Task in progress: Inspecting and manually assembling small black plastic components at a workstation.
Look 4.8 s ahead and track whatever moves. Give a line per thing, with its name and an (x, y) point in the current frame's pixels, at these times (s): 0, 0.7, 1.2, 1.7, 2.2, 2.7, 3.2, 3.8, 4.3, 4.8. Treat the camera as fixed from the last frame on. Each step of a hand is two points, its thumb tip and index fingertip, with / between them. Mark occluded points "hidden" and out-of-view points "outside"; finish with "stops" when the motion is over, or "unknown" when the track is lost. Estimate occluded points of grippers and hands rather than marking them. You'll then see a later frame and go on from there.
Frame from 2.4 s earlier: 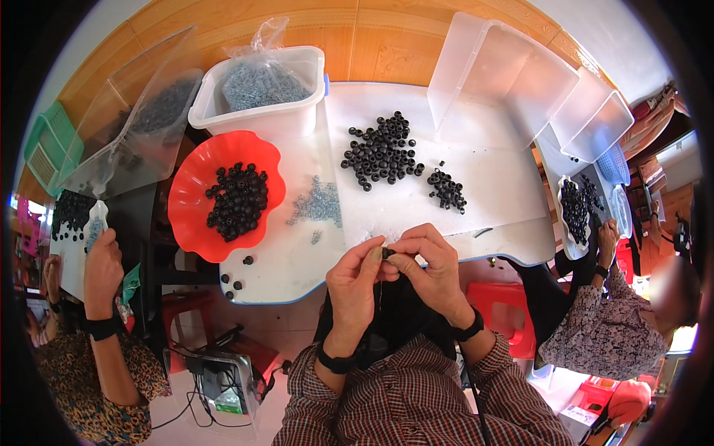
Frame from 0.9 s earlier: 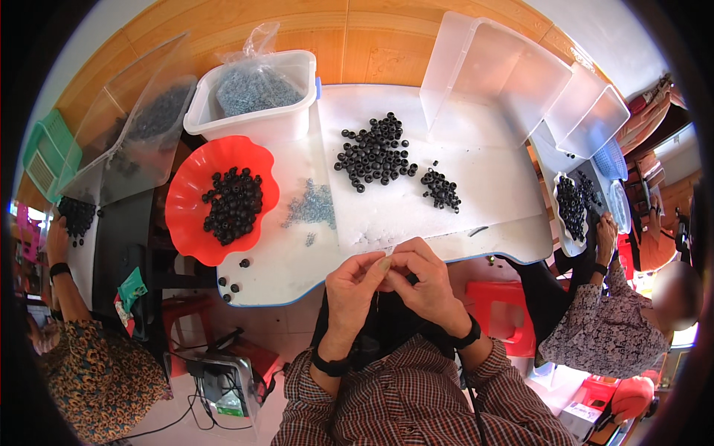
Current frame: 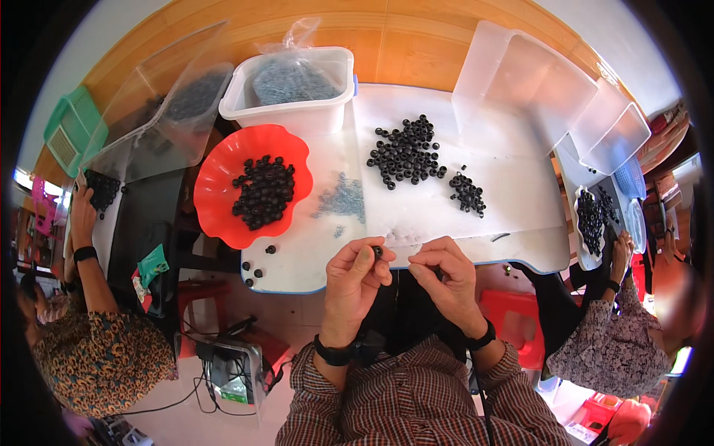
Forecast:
left hand: (364, 249)/(380, 238) (390, 265)/(396, 258) (332, 236)/(331, 227) (299, 217)/(291, 210) (342, 236)/(334, 233) (339, 224)/(334, 220) (341, 220)/(332, 218) (338, 221)/(333, 220) (349, 223)/(345, 218) (352, 223)/(351, 214)
right hand: (415, 268)/(415, 259) (402, 271)/(400, 261) (398, 270)/(400, 265) (396, 277)/(398, 270) (384, 262)/(383, 257) (378, 253)/(377, 250) (378, 253)/(376, 250) (381, 241)/(380, 236) (385, 243)/(384, 239) (385, 246)/(384, 242)

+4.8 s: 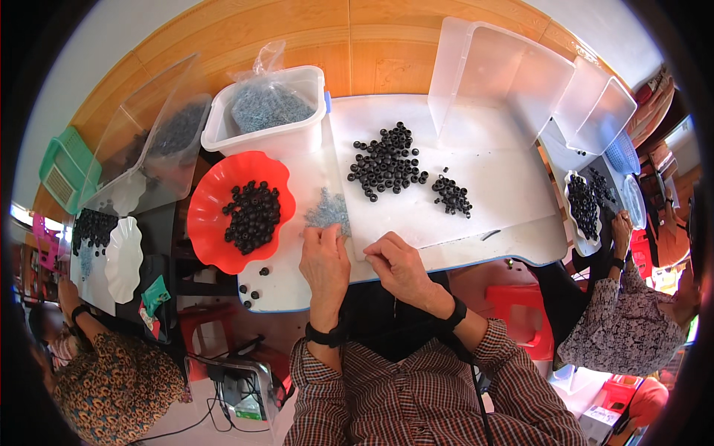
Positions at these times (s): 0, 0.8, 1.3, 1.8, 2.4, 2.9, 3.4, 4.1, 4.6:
pinch of small translucent blue parts: hidden hidden (365, 244) (379, 248) (383, 250) (394, 252) (404, 255) hidden hidden
left hand: (340, 238)/(338, 229) (335, 234)/(333, 233) (354, 245)/(361, 249) (378, 255)/(376, 255) (374, 249)/(384, 259) (374, 249)/(383, 248) (397, 257)/(404, 260) (418, 205)/(419, 200) (430, 189)/(432, 185)
right hand: (373, 257)/(372, 253) (372, 257)/(371, 254) (375, 249)/(372, 244) (390, 248)/(385, 250) (393, 255)/(392, 253) (406, 233)/(406, 229) (414, 261)/(411, 249) (437, 245)/(438, 242) (438, 244)/(440, 241)

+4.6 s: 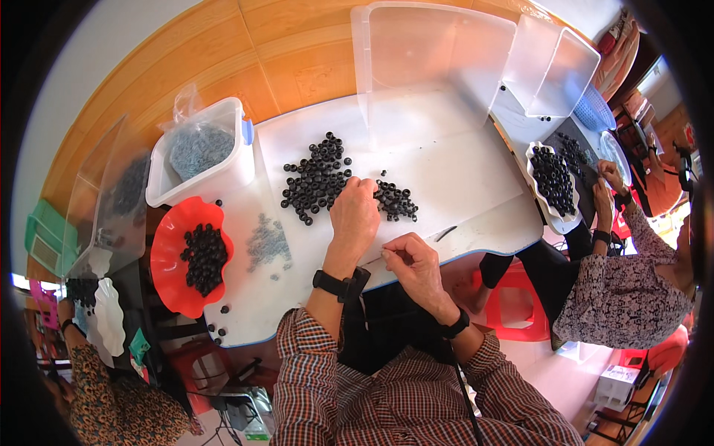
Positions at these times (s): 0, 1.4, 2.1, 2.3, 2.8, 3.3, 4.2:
black plastic ring component: hidden (354, 264) (356, 274) (359, 274) (360, 283) (365, 287) (358, 285)
left hand: (371, 196)/(374, 191) (346, 269)/(350, 251) (348, 277)/(354, 263) (350, 278)/(357, 263) (353, 284)/(357, 271) (358, 287)/(366, 277) (348, 284)/(358, 275)
right hand: (387, 254)/(389, 251) (382, 265)/(382, 262) (378, 276)/(377, 273) (375, 278)/(372, 273) (370, 286)/(370, 281) (371, 285)/(373, 284) (374, 226)/(374, 222)

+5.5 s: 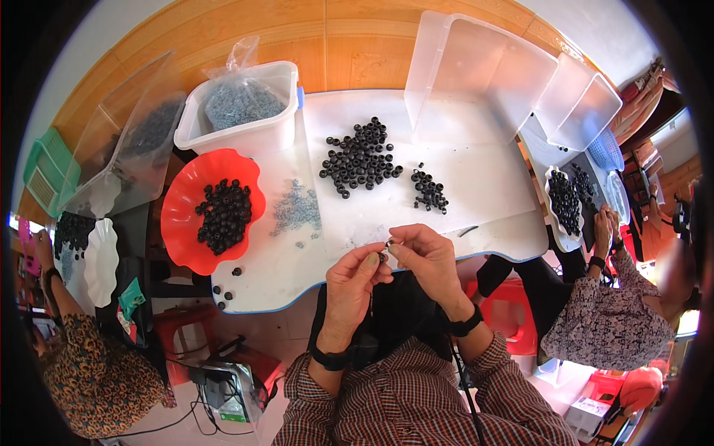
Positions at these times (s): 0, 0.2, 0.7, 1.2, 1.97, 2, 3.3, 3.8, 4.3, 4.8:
right hand: (393, 247)/(391, 236) (395, 247)/(392, 235) (391, 254)/(390, 241) (391, 256)/(386, 242) (392, 253)/(387, 250) (392, 253)/(387, 250) (389, 256)/(384, 246) (395, 252)/(391, 244) (391, 256)/(387, 245) (389, 259)/(386, 249)

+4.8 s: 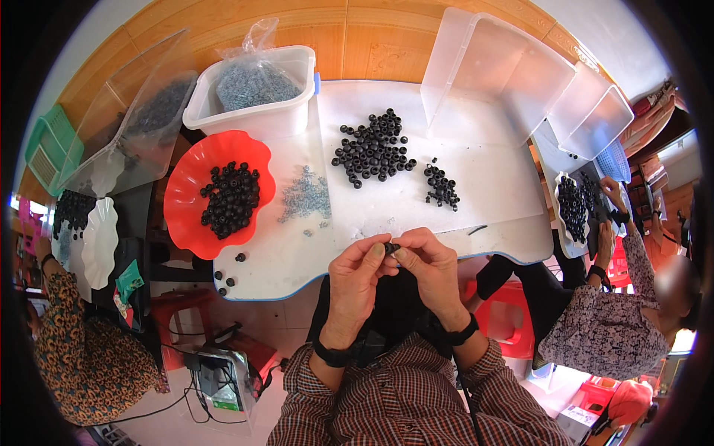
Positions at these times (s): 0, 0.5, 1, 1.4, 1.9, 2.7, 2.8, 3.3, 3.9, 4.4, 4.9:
black plastic ring component: (388, 249) (388, 249) (382, 253) (377, 256) (363, 255) hidden hidden hidden hidden hidden hidden
left hand: (377, 247)/(386, 236) (378, 250)/(385, 238) (384, 251)/(386, 240) (367, 254)/(380, 242) (353, 251)/(365, 241) (216, 218)/(232, 212) (225, 223)/(239, 213) (380, 225)/(381, 220) (427, 184)/(425, 177) (425, 179)/(418, 176) (394, 209)/(405, 208)
right hand: (400, 252)/(397, 242) (397, 253)/(397, 243) (395, 258)/(394, 251) (402, 259)/(400, 248) (394, 259)/(390, 250) (395, 247)/(391, 242) (399, 235)/(395, 229) (399, 231)/(402, 227) (429, 243)/(431, 239) (427, 243)/(431, 239) (427, 238)/(425, 234)

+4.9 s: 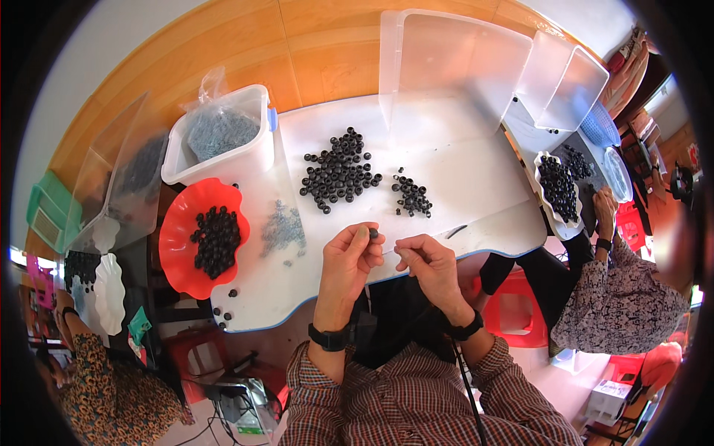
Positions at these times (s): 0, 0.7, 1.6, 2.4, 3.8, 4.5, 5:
black plastic ring component: (373, 233) (362, 253) (368, 262) (366, 271) hidden (362, 266) (363, 266)
small black plastic insert: hidden hidden hidden hidden hidden (376, 247) (370, 264)
left hand: (362, 229)/(374, 225) (350, 252)/(362, 243) (360, 261)/(367, 253) (355, 269)/(366, 263) unknown
right hand: (402, 251)/(400, 246) (384, 261)/(382, 253) (376, 265)/(376, 258) (375, 270)/(376, 270) (391, 225)/(392, 224) (380, 251)/(380, 245) (374, 268)/(374, 263)

